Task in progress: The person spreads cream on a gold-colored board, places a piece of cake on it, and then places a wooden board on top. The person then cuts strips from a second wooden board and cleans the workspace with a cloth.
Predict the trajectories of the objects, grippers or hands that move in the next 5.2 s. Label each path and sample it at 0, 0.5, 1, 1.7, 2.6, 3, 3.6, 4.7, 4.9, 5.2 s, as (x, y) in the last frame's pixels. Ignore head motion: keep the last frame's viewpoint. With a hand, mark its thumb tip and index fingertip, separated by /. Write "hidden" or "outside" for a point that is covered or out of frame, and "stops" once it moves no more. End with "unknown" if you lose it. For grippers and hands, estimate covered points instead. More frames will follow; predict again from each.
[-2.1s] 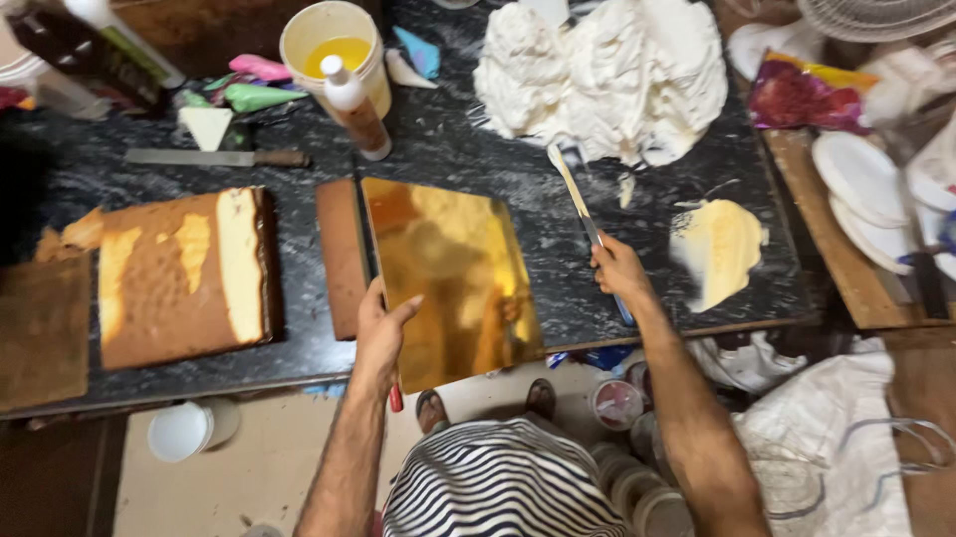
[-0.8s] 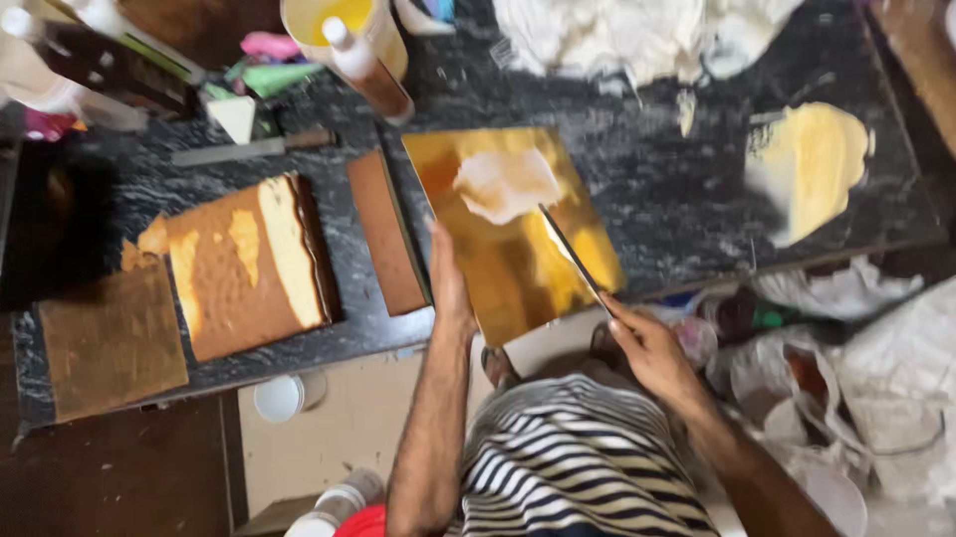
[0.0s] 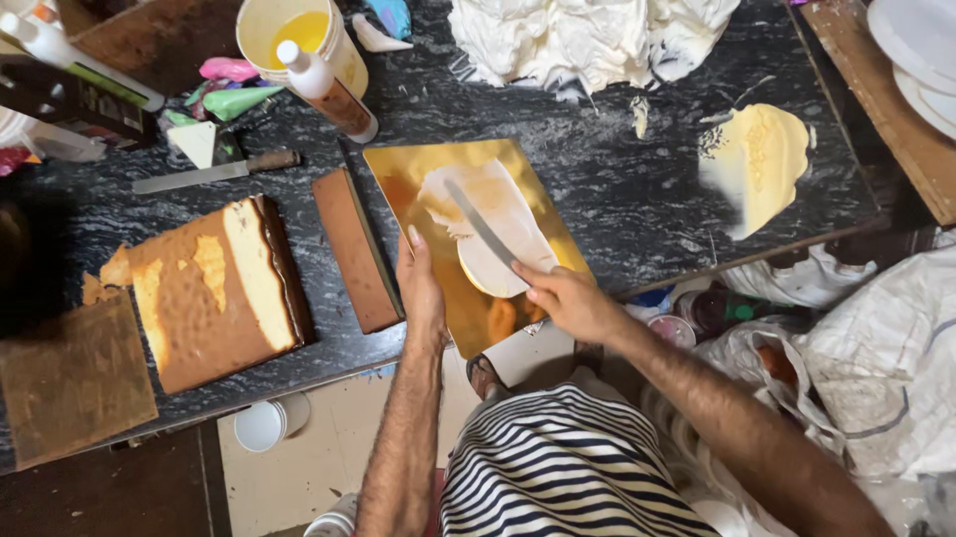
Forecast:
gold square cake board: (478, 239) (435, 206) (396, 296) outside outside (39, 460) outside (72, 464) (97, 444) (97, 324)
blue-handled palette knife: (496, 246) (510, 332) (648, 205) hidden hidden hidden hidden hidden hidden hidden
large square sponge cake: (218, 294) (218, 294) (218, 294) (193, 325) (193, 304) (238, 282) (234, 299) stops
thin piece of cake crust: (115, 268) (115, 268) (115, 268) (115, 268) (115, 268) (115, 268) (115, 268) (141, 300) (154, 296) (144, 281)
left hand: (416, 233)/(428, 213) (365, 203)/(366, 185) (303, 326)/(313, 294) outside outside (17, 515)/(46, 489) outside (107, 536)/(145, 512) (141, 490)/(148, 497) (101, 503)/(105, 506)
right hand: (536, 290)/(523, 262) (561, 389)/(540, 352) (653, 248)/(655, 224) (309, 273)/(320, 280) (259, 248)/(259, 243) (271, 257)/(271, 247) (304, 222)/(303, 210) (145, 308)/(121, 288) (159, 300)/(146, 288) (146, 294)/(136, 274)

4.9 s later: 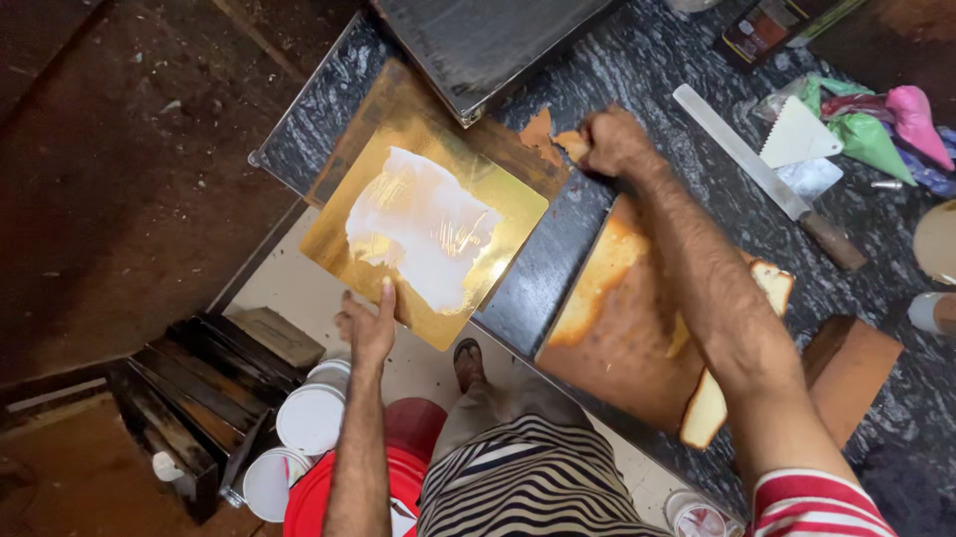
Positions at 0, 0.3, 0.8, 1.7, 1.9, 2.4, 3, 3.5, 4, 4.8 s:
gold square cake board: (423, 227) (466, 223) stops
blue-handled palette knife: hidden hidden hidden outside outside outside (819, 419) (769, 355) (762, 410) (872, 444)
thin piece of cake crust: (572, 145) (586, 125) (612, 208) (576, 302) (602, 310) (589, 293) (618, 283) (617, 273) (629, 275) (673, 284)
left hand: (390, 284)/(371, 277) (388, 292)/(373, 281) (557, 251)/(562, 218) (620, 284)/(627, 253) (660, 289)/(644, 301) (620, 280)/(625, 262) (637, 282)/(624, 257) (637, 275)/(631, 255) (650, 278)/(645, 257) (685, 291)/(672, 266)
right hand: (582, 166)/(586, 140) (584, 149)/(599, 121) (620, 230)/(623, 204) outside outside outside (773, 490)/(783, 473) (727, 419)/(744, 386) (747, 505)/(745, 437) outside/(860, 530)

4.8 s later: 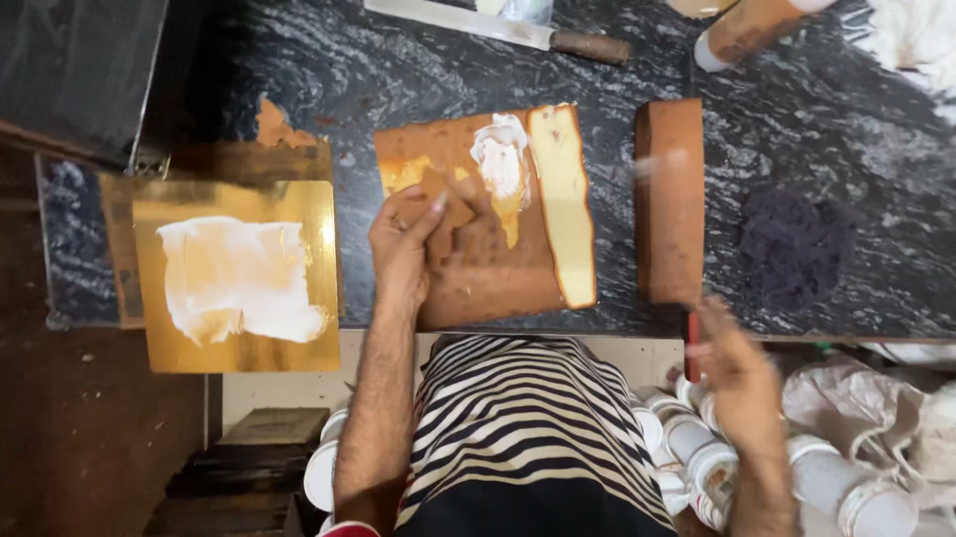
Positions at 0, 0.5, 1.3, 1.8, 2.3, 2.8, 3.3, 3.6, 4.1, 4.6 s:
blue-handled palette knife: (672, 231) (855, 300) stops
thin piece of cake crust: (441, 206) (484, 223) (527, 179) (507, 167) (514, 168) hidden hidden hidden hidden hidden
thin piece of cake crust: (276, 125) (276, 125) (276, 125) (276, 125) (276, 125) (276, 125) (276, 125) (276, 125) (276, 125) (261, 137)
left hand: (441, 209)/(424, 193) (498, 230)/(486, 214) (507, 169)/(495, 151) (497, 189)/(487, 180) (509, 220)/(494, 191) (541, 247)/(522, 154) (509, 237)/(455, 155) (529, 256)/(495, 165) (529, 243)/(490, 159) (269, 145)/(231, 146)
right hand: (706, 359)/(710, 306) (775, 261)/(792, 238) (563, 177)/(565, 167) (564, 171)/(577, 146) (511, 149)/(507, 123) (555, 215)/(567, 185) (519, 178)/(524, 166) (552, 187)/(546, 161) (532, 209)/(510, 162) (568, 189)/(552, 167)

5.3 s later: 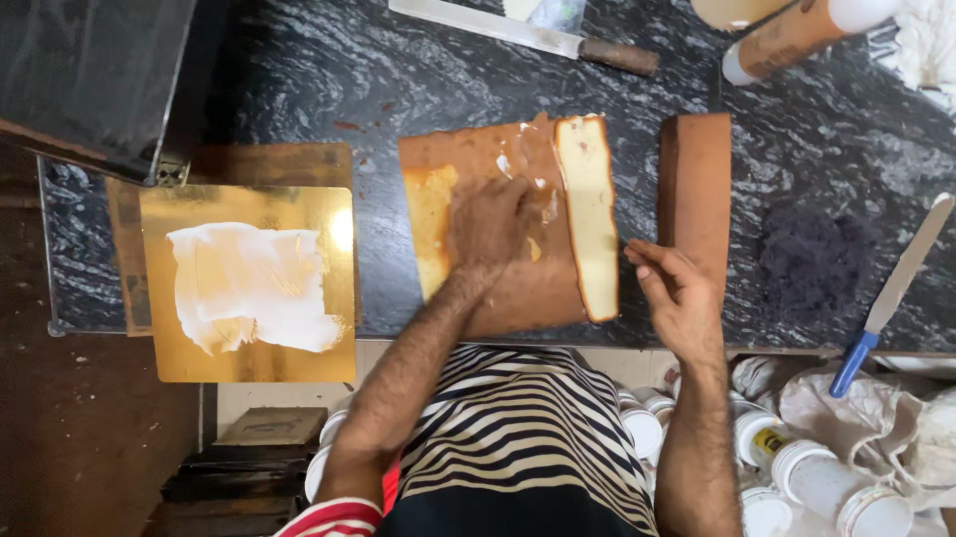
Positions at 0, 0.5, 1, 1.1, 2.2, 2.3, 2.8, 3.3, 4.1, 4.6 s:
gold square cake board: (249, 283) (249, 283) (249, 283) (249, 283) (243, 304) (240, 355) (297, 408) (326, 318) (363, 295) hidden
large square sponge cake: (511, 224) (511, 224) (511, 224) (511, 224) (511, 224) (512, 231) (514, 228) (559, 237) (443, 240) (379, 303)
left hand: (528, 207)/(525, 195) (553, 255)/(534, 196) (526, 302)/(521, 206) (520, 301)/(516, 206) (251, 397)/(251, 382) (229, 447)/(228, 430) (196, 510)/(215, 494) (253, 393)/(262, 379) (311, 371)/(327, 338) (299, 377)/(313, 349)
right hand: (643, 268)/(634, 246) (605, 259)/(593, 226) (556, 272)/(545, 237) (548, 284)/(534, 247) (642, 192)/(600, 209) (662, 189)/(598, 210) (605, 172)/(549, 157) (538, 196)/(492, 182) (410, 248)/(403, 215) (491, 231)/(487, 208)

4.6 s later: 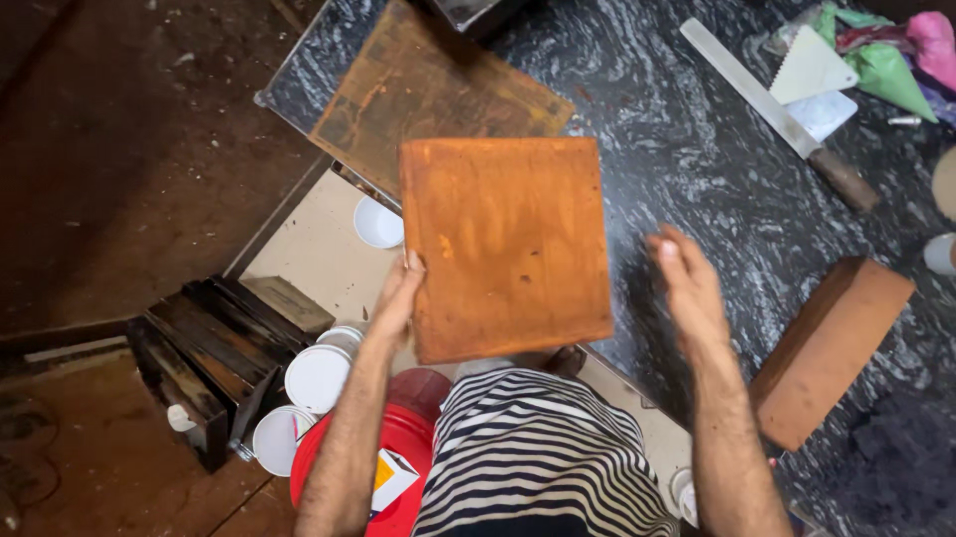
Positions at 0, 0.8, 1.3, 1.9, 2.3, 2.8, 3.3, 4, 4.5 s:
large square sponge cake: (508, 248) (643, 263) (663, 243) stops
long brown cake strip: (831, 352) (831, 352) (831, 352) (831, 352) (873, 336) (893, 363) (710, 273) (489, 157) (494, 161)
brown baking liner sheet: (426, 92) (426, 92) (426, 92) (426, 92) (426, 92) (426, 92) (411, 101) (246, 18) (435, 123)
left hand: (415, 260)/(427, 248) (538, 326)/(533, 229) (702, 335)/(737, 278) (710, 265)/(732, 210) (729, 298)/(731, 230) (477, 246)/(472, 238) (360, 123)/(314, 113) (326, 122)/(315, 134) (473, 190)/(474, 164)
right hand: (667, 245)/(663, 228) (671, 345)/(722, 327) (673, 350)/(726, 330) (674, 320)/(768, 309) (812, 333)/(942, 353) (850, 355)/outside (750, 287)/(723, 272) (478, 147)/(511, 126) (519, 224)/(528, 181)

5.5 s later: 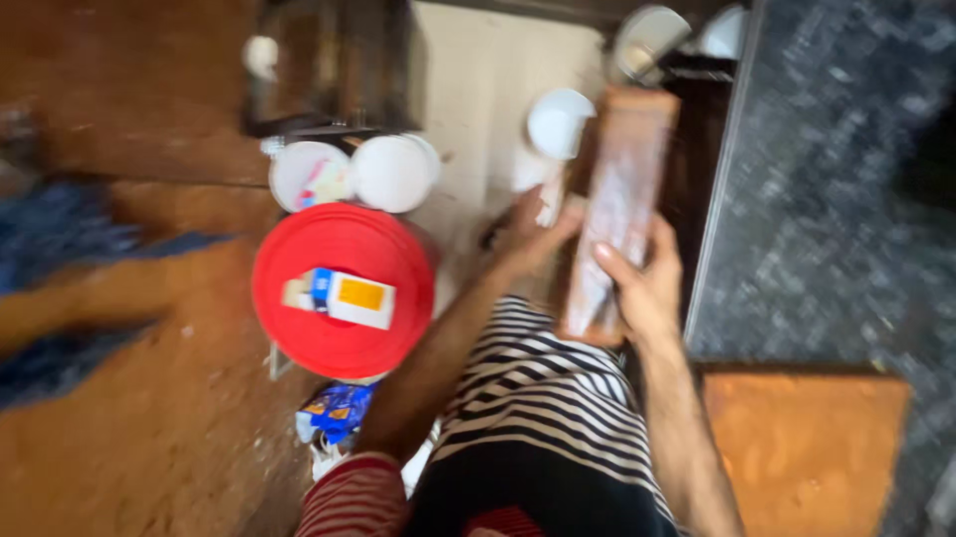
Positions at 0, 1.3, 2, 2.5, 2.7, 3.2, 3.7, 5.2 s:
long brown cake strip: (620, 216) (508, 307) outside outside (328, 472) (380, 359) (510, 357) hidden
brown baking liner sheet: (617, 216) (511, 306) outside outside (325, 473) (377, 362) (515, 353) hidden
black metal baking pan: hidden (941, 304) (342, 307) (231, 290) (216, 276) hidden hidden hidden
left hand: (581, 213)/(553, 190) (502, 326)/(518, 284) outside/(323, 532) outside (330, 492)/(329, 466) (391, 377)/(381, 348) (513, 381)/(506, 352) outside
right hand: (599, 248)/(631, 210) (928, 274)/(875, 248) (454, 264)/(449, 231) (317, 284)/(302, 262) (341, 356)/(334, 333) (435, 409)/(461, 361) outside/(442, 522) outside

